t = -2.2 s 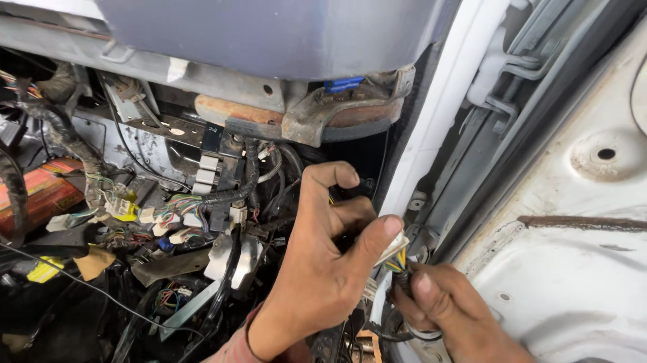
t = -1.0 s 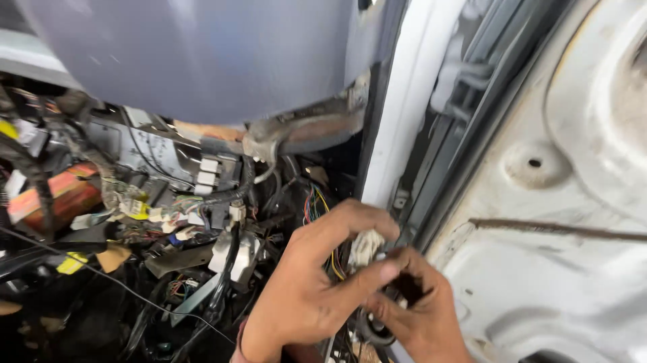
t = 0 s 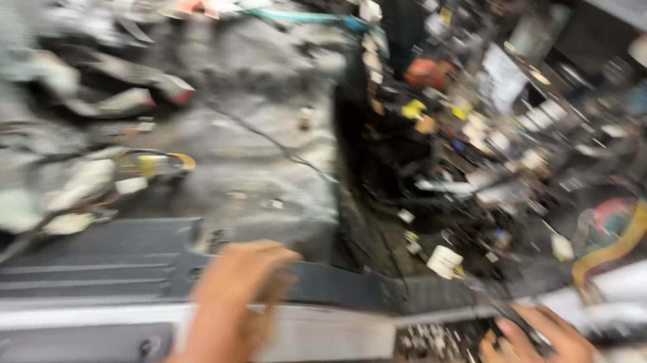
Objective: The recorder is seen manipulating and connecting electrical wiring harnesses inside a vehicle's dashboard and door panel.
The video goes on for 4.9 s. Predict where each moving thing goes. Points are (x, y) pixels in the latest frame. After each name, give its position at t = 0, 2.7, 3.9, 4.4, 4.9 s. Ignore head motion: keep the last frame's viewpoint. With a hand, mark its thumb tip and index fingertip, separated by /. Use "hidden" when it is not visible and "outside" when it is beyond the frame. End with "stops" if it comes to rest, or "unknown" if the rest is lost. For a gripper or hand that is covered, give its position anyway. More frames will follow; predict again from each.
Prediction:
silver utility knife: (445, 187) (445, 187) hidden (488, 124) (494, 227)
left hand: (284, 276)/(288, 253) (245, 259)/(242, 233) (468, 180)/(471, 173) (485, 140)/(487, 130) (482, 247)/(503, 223)

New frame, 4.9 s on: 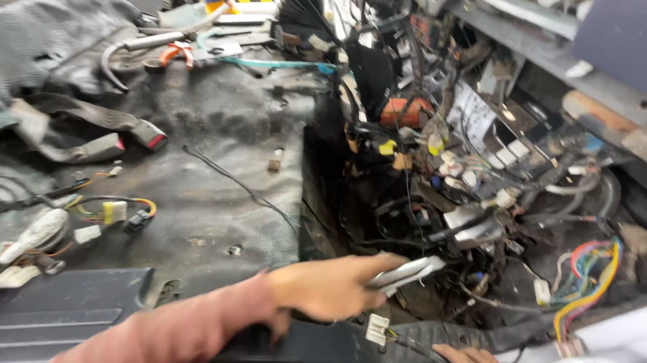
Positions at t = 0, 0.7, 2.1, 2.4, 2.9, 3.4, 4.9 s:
black sleeved wiring harness with white connector: hidden (409, 358) outside outside outside outside outside
silver utility knife: (404, 273) (319, 337) outside outside hidden hidden hidden
left hand: (387, 297)/(410, 269) (302, 362)/(319, 333) outside outside outside outside outside

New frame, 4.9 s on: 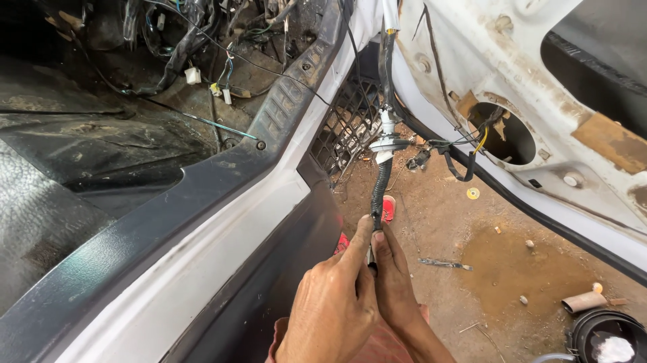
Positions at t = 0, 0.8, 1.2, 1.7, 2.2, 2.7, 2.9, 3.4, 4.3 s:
black sleeved wiring harness with white connector: (381, 184) (383, 185) (385, 184) (385, 183) (390, 183) (409, 179) (411, 181) (403, 179) (400, 179)
silver utility knife: hidden hidden (337, 258) (353, 200) (350, 196) (372, 177) (369, 180) (361, 187) hidden
left hand: (364, 267)/(363, 217) (369, 289)/(365, 236) (344, 276)/(340, 222) (373, 204)/(362, 226) (371, 207)/(364, 213) (394, 200)/(384, 203) (396, 201)/(401, 203) (398, 199)/(401, 197) (379, 208)/(367, 153)
right hand: (380, 233)/(359, 230) (386, 232)/(366, 240) (391, 233)/(368, 246) (397, 235)/(370, 233) (394, 236)/(383, 244) (414, 236)/(396, 223) (423, 242)/(397, 258) (419, 233)/(394, 256) (410, 219)/(381, 207)

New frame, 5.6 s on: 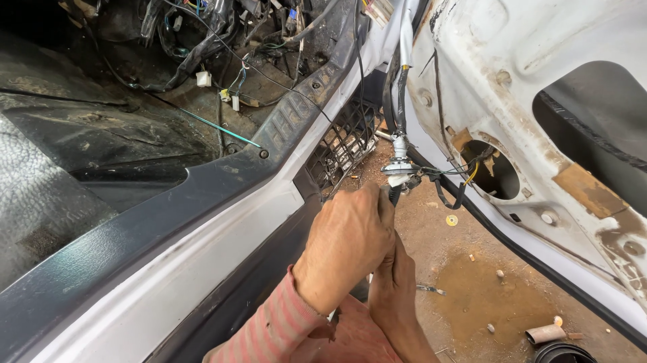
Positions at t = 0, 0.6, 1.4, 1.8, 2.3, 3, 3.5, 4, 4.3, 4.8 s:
black sleeved wiring harness with white connector: (393, 198) (392, 200) (387, 212) (385, 213) (386, 218) (388, 211) (389, 211) (387, 213) stops
left hand: (386, 198)/(369, 216) (383, 214)/(375, 218) (386, 239)/(369, 240) (382, 248)/(365, 256) (382, 261)/(366, 270) (379, 262)/(364, 272) (380, 253)/(363, 270) (383, 258)/(363, 271) (382, 260)/(362, 270) (380, 264)/(362, 274)
right hand: (386, 238)/(369, 236) (387, 239)/(369, 239) (392, 246)/(363, 240) (393, 248)/(361, 251) (391, 253)/(363, 255) (387, 255)/(367, 255) (394, 261)/(364, 257) (391, 263)/(363, 251) (388, 264)/(363, 250) (383, 265)/(366, 250)

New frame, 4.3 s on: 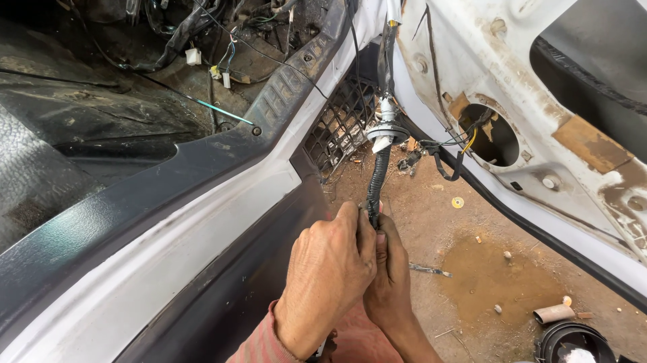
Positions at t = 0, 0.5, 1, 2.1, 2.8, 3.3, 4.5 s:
black sleeved wiring harness with white connector: (378, 177) (376, 178) (375, 180) (378, 179) (382, 178) (375, 157) (372, 152)
silver utility knife: hidden hidden hidden hidden (335, 206) (336, 174) (344, 184)
left hand: (374, 225)/(353, 237) (372, 229)/(354, 241) (373, 234)/(354, 245) (372, 239)/(355, 255) (353, 204)/(345, 214) (373, 178)/(368, 184) (345, 183)/(350, 162)
right hand: (381, 230)/(355, 218) (375, 232)/(359, 218) (373, 233)/(358, 221) (377, 231)/(360, 224) (386, 227)/(361, 227) (391, 202)/(365, 199) (373, 171)/(371, 167)

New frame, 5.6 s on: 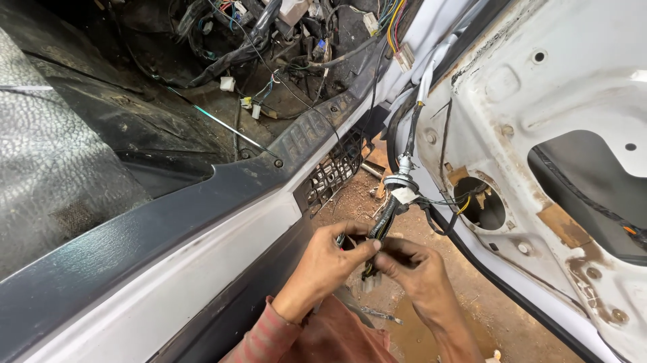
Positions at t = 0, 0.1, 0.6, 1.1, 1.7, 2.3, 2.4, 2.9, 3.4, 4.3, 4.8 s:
silver utility knife: (341, 242) (339, 238) (349, 247) (343, 279) (347, 280) (342, 246) (344, 246) (343, 291) (341, 298) (345, 253) (349, 260)
left hand: (376, 243)/(373, 227) (377, 244)/(373, 234) (373, 249)/(370, 248) (376, 254)/(374, 246) (368, 247)/(367, 252) (371, 236)/(369, 251) (377, 240)/(372, 254) (372, 252)/(373, 262) (379, 265)/(376, 261) (363, 252)/(348, 251) (365, 265)/(365, 259)
right hand: (377, 259)/(372, 248) (375, 260)/(370, 251) (372, 259)/(375, 249) (369, 254)/(374, 248) (382, 256)/(368, 263) (377, 264)/(365, 265) (377, 265)/(367, 266) (389, 271)/(370, 272) (390, 270)/(373, 268) (368, 247)/(370, 243) (387, 259)/(381, 253)

